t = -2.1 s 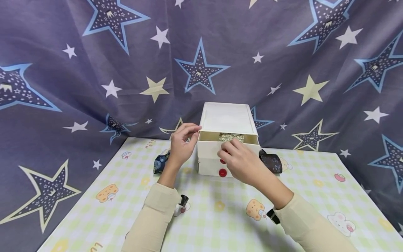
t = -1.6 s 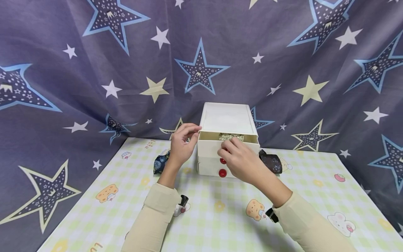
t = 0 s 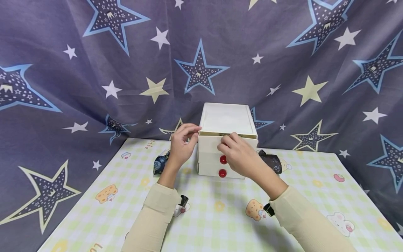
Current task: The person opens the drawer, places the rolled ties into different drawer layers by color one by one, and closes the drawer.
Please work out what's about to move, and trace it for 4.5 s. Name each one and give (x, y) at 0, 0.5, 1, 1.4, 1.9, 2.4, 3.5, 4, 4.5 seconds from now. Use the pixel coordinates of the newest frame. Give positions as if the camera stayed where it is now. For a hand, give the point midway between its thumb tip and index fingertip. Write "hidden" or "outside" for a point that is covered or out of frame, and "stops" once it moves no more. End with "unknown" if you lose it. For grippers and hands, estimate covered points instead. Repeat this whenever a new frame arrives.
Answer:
right hand: (218, 149) (218, 148) (218, 147) (218, 146) (218, 145) (218, 146) (214, 164) stops

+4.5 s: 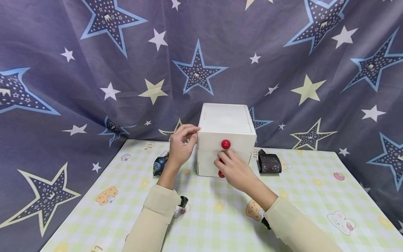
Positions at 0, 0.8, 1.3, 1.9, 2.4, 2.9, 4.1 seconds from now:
white middle drawer with red knob: (223, 157) (223, 158) (223, 159) (224, 160) (224, 161) (225, 163) (225, 166)
right hand: (215, 164) (215, 162) (216, 163) (216, 166) (215, 168) (215, 171) (216, 178)

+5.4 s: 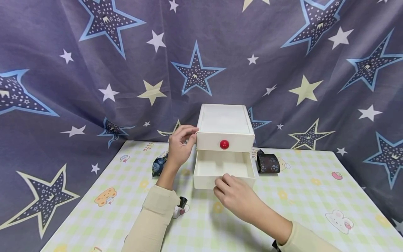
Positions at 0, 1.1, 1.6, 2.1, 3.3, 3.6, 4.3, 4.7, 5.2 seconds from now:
right hand: (215, 188) (214, 196) (213, 201) (215, 199) (256, 163) (257, 163) (257, 164) (257, 161) (257, 160)

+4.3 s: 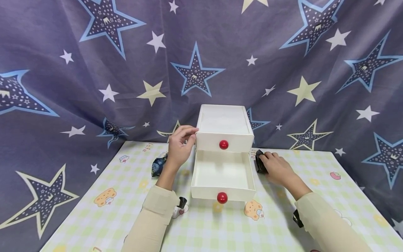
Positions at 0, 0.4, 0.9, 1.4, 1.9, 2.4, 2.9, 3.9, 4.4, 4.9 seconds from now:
rolled dark brown floral tie: (262, 163) (261, 163) (260, 162) (261, 163) (263, 163) (265, 158) (267, 154) (264, 153) (255, 155) (248, 154)
right hand: (256, 164) (256, 161) (256, 160) (255, 162) (256, 162) (257, 158) (259, 154) (256, 153) (249, 155) (242, 155)

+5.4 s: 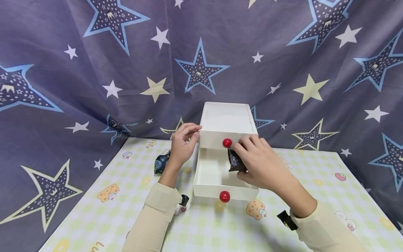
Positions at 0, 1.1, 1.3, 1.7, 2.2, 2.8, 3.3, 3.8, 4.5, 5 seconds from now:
rolled dark brown floral tie: (238, 160) (227, 167) (227, 167) (227, 168) (228, 170) (228, 172) (231, 169) stops
right hand: (231, 160) (220, 167) (219, 167) (218, 170) (218, 171) (218, 172) (217, 174) (214, 186) (212, 199) (214, 201)

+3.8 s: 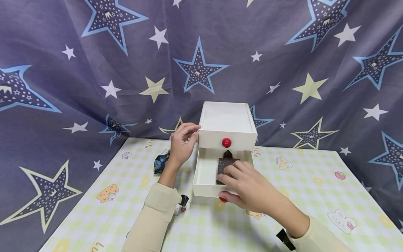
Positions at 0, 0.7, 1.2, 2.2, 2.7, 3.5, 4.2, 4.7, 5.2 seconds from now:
right hand: (214, 186) (211, 199) (214, 200) (215, 200) (214, 199) (214, 197) (215, 193) (216, 189) (215, 184)

